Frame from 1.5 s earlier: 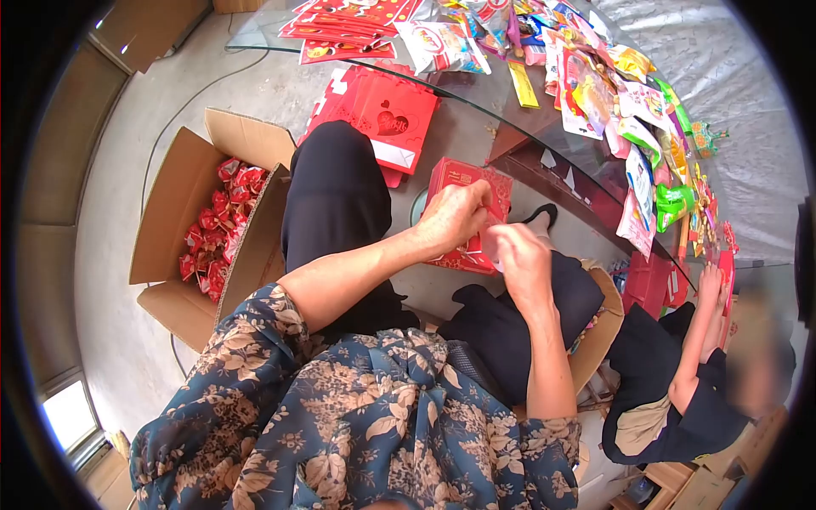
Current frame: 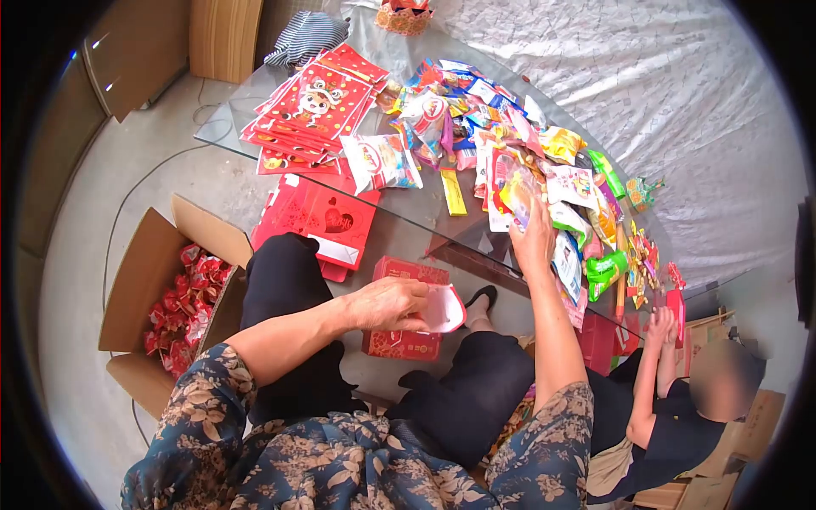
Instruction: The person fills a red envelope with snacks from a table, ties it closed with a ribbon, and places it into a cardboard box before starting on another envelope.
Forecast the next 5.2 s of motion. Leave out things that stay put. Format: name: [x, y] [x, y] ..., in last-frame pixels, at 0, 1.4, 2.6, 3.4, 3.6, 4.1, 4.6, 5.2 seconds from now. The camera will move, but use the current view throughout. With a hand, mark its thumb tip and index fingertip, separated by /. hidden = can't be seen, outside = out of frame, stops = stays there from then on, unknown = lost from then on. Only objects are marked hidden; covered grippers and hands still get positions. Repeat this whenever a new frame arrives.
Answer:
red envelope: [437, 310] [435, 310] [429, 320] [432, 327] [434, 337] [439, 312] [427, 304] [430, 313]
clear and yellow snack packet: [519, 195] [478, 325] [454, 323] [451, 331] hidden hidden hidden hidden
long yellow snack sachet: [453, 191] [453, 191] [453, 191] [453, 191] [453, 191] [453, 191] [451, 195] [461, 324]
left hand: [423, 329]/[416, 311] [426, 320]/[426, 313] [421, 340]/[433, 338] [421, 339]/[437, 337] [420, 336]/[433, 333] [417, 326]/[427, 322] [415, 317]/[419, 313] [416, 327]/[416, 324]
right hand: [515, 222]/[534, 197] [506, 319]/[510, 320] [464, 322]/[466, 326] [462, 321]/[467, 323] [459, 328]/[463, 328] [482, 278]/[481, 278] [464, 207]/[467, 202] [472, 328]/[470, 329]

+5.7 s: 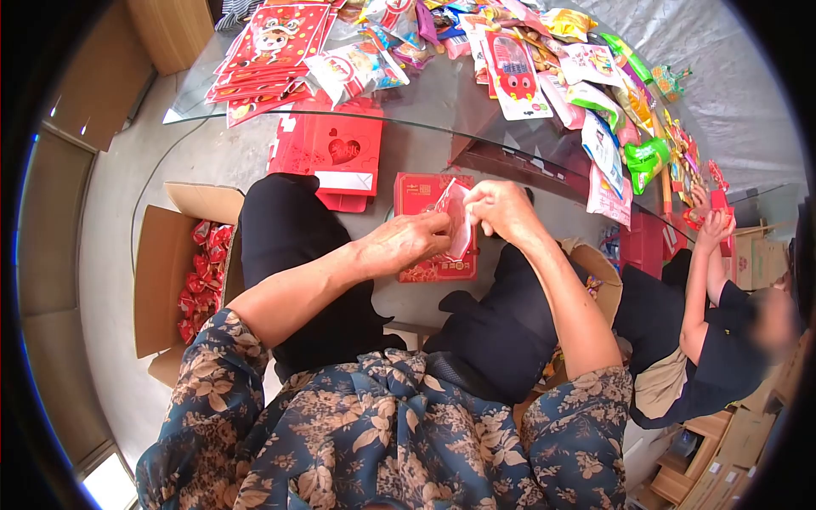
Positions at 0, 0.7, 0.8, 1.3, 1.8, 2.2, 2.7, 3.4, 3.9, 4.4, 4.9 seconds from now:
red envelope: [453, 223] [463, 220] [465, 218] [465, 212] [466, 212] [468, 211] [458, 218] [453, 222] [449, 215] [447, 214] [443, 229]
small gold-wrapped candy: hidden hidden hidden hidden [542, 64] [543, 59] [492, 192] hidden hidden hidden hidden
pink-purple snack packet: [425, 20] [425, 20] [425, 20] [425, 20] [425, 20] [425, 20] [425, 20] [425, 20] [425, 20] [455, 25] [478, 223]
left hand: [432, 252]/[440, 247] [436, 239]/[445, 233] [438, 239]/[448, 233] [438, 236]/[448, 228] [443, 240]/[450, 233] [437, 233]/[451, 225] [434, 234]/[443, 229] [424, 238]/[440, 234] [424, 231]/[438, 223] [419, 228]/[433, 219] [416, 248]/[428, 242]
right hand: [473, 208]/[468, 208] [530, 176]/[527, 172] [552, 141]/[549, 136] [542, 73]/[549, 64] [537, 69]/[539, 58] [545, 62]/[547, 57] [493, 199]/[495, 191] [501, 135]/[496, 129] [438, 47]/[443, 25] [473, 44]/[473, 49] [493, 237]/[496, 221]

